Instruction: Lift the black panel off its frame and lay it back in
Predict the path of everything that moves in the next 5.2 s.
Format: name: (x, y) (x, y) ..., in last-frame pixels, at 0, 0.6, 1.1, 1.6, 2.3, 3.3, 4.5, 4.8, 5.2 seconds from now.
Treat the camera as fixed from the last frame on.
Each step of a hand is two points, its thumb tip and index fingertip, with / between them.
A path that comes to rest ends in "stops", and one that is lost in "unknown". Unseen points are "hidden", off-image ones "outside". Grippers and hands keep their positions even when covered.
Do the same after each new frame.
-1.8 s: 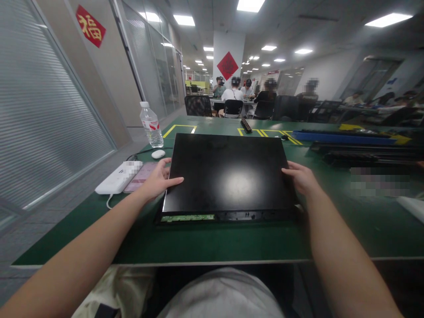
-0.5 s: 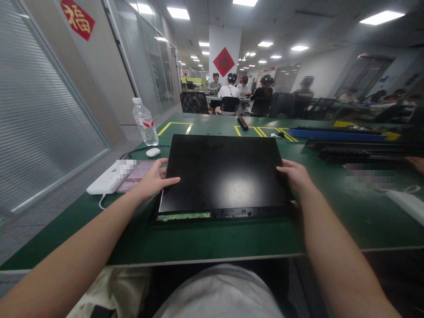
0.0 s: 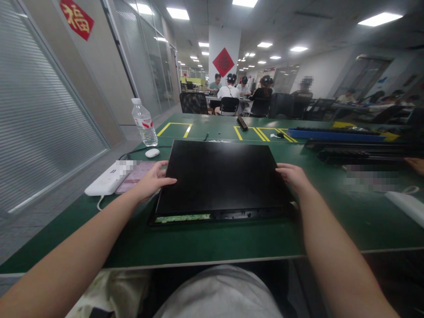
black display panel: (223, 173) (216, 173) (217, 174) (218, 174) (220, 177) (220, 179) stops
left hand: (179, 182)/(174, 164) (173, 174)/(169, 161) (177, 177)/(173, 162) (178, 176)/(175, 163) (181, 179)/(177, 166) (178, 174)/(176, 166) (176, 180)/(177, 179) stops

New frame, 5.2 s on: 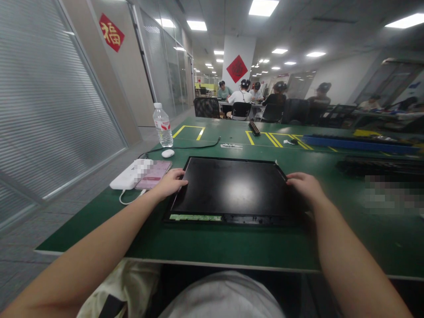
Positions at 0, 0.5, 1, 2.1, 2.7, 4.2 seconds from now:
left hand: (190, 182)/(189, 178) (190, 182)/(188, 178) (192, 185)/(192, 172) (182, 212)/(204, 188) (190, 197)/(197, 181) (183, 181)/(190, 174)
right hand: (289, 182)/(286, 179) (289, 182)/(286, 179) (289, 182)/(286, 180) (278, 185)/(272, 180) (282, 181)/(277, 177) (293, 190)/(284, 185)

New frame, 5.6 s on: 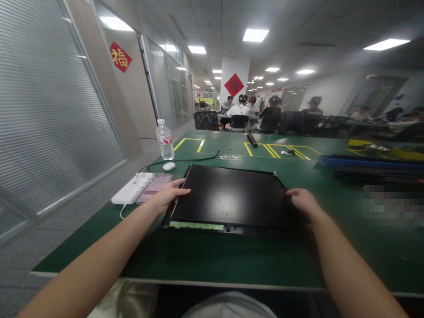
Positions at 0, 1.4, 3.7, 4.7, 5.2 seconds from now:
left hand: (192, 193)/(191, 179) (191, 185)/(191, 167) (195, 199)/(196, 190) (194, 199)/(196, 190) (191, 181)/(190, 174)
right hand: (293, 201)/(283, 195) (286, 189)/(284, 192) unknown

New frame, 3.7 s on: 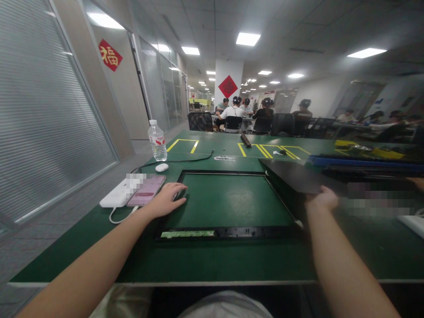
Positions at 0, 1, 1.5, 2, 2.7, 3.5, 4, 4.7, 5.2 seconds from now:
black display panel: hidden hidden hidden (247, 178) (234, 174) (232, 188) stops
left hand: (188, 200)/(189, 191) (188, 200)/(189, 191) (184, 182)/(184, 175) (184, 186)/(183, 175) (183, 187)/(179, 175) (188, 198)/(188, 181) (189, 198)/(185, 182) stops

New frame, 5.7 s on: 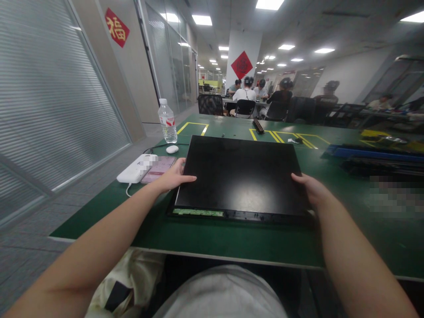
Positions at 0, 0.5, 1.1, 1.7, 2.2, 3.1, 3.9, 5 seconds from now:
black display panel: (242, 173) (238, 171) (228, 169) (232, 176) stops
left hand: (198, 179)/(192, 163) (195, 174)/(190, 158) (185, 163)/(182, 156) (194, 172)/(191, 162) (198, 173)/(196, 166) (195, 175)/(193, 165) (195, 177)/(190, 164) (194, 166)/(191, 160)
right hand: (288, 177)/(284, 172) (289, 175)/(281, 172) (292, 172)/(288, 166) (294, 171)/(293, 171) (296, 171)/(293, 172) (294, 173)/(293, 175) (292, 177)/(292, 178) (295, 172)/(292, 177)

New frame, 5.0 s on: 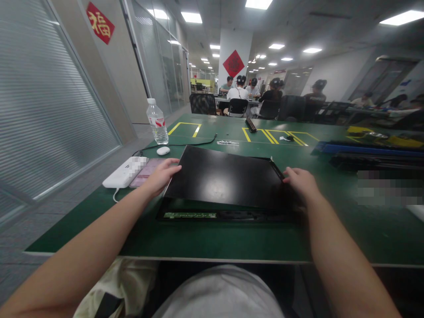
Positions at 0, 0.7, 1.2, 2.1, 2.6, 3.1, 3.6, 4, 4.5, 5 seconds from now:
left hand: (184, 168)/(182, 162) (185, 179)/(182, 174) (184, 180)/(181, 177) (175, 177)/(183, 175) (174, 177)/(184, 176) (175, 179)/(185, 177) (174, 179)/(184, 178) (180, 177)/(185, 167) (181, 210)/(197, 184) (181, 209)/(200, 187)

